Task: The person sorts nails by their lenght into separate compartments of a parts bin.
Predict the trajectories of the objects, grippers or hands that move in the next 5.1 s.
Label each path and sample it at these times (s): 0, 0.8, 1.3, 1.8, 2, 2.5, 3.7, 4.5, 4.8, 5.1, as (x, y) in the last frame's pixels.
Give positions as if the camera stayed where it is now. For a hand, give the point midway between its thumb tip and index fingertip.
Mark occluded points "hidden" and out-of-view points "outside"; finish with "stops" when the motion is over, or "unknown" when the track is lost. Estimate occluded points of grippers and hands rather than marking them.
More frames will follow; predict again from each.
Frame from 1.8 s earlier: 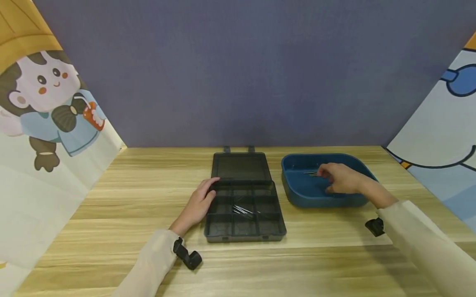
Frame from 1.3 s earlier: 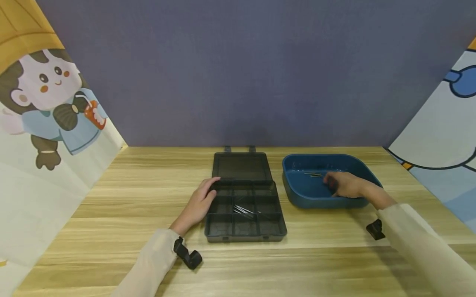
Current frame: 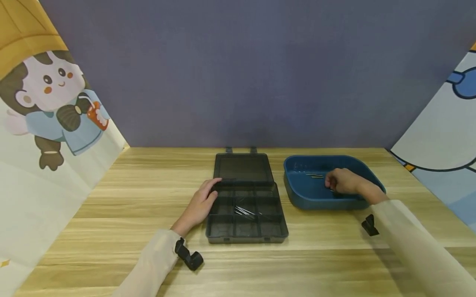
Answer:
short silver nail: (329, 189) (331, 187) (331, 186) (331, 182) (329, 181) (322, 182) (299, 187) (277, 195) (271, 199) (266, 203)
right hand: (337, 189) (337, 188) (336, 188) (335, 184) (333, 184) (328, 185) (302, 190) (282, 198) (276, 202) (271, 206)

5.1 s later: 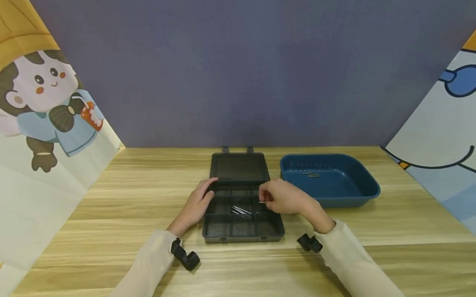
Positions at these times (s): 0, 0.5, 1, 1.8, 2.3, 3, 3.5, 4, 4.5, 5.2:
short silver nail: (263, 202) (261, 203) (263, 212) stops
right hand: (267, 205) (265, 205) (266, 205) (280, 194) (299, 179) (310, 175) (311, 176) (311, 177) (313, 179) (316, 182)

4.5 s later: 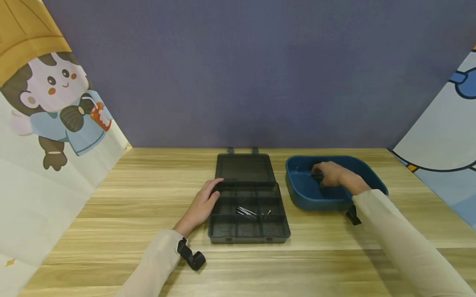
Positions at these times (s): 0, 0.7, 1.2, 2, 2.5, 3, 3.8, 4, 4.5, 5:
short silver nail: hidden (314, 182) (315, 184) (317, 185) (318, 183) (319, 181) (318, 184) (315, 183) (308, 182) (299, 184)
right hand: (319, 181) (322, 184) (322, 185) (326, 185) (326, 185) (327, 183) (323, 186) (321, 186) (315, 186) (305, 186)

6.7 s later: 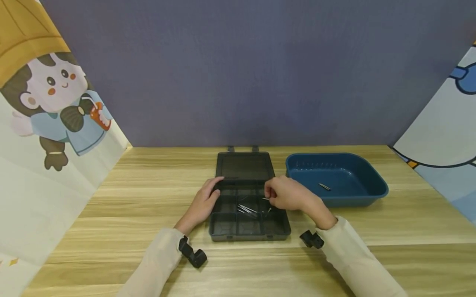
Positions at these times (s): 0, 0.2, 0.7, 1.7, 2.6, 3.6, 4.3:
short silver nail: (266, 199) (266, 201) (265, 209) stops
right hand: (272, 201) (271, 202) (270, 204) (281, 196) (306, 175) (316, 189) (317, 192)

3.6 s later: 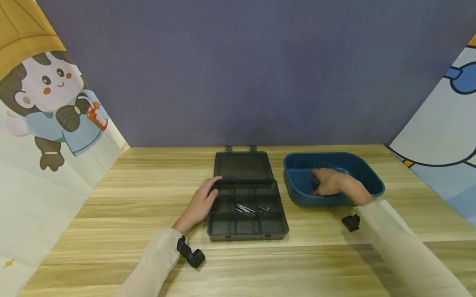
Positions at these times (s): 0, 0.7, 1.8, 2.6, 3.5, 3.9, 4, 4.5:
short silver nail: hidden hidden (316, 187) (321, 180) (319, 176) (311, 177) (309, 177) (298, 183)
right hand: (313, 188) (315, 191) (319, 191) (324, 182) (322, 179) (315, 180) (312, 181) (301, 185)

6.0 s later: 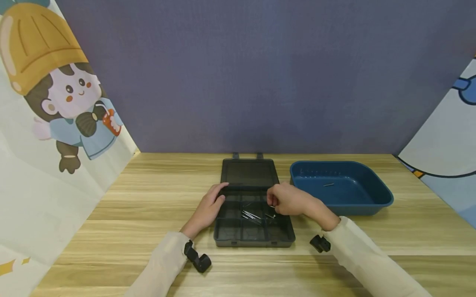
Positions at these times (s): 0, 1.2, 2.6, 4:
short silver nail: (272, 206) (272, 217) stops
right hand: (276, 208) (276, 206) (307, 193) (328, 188)

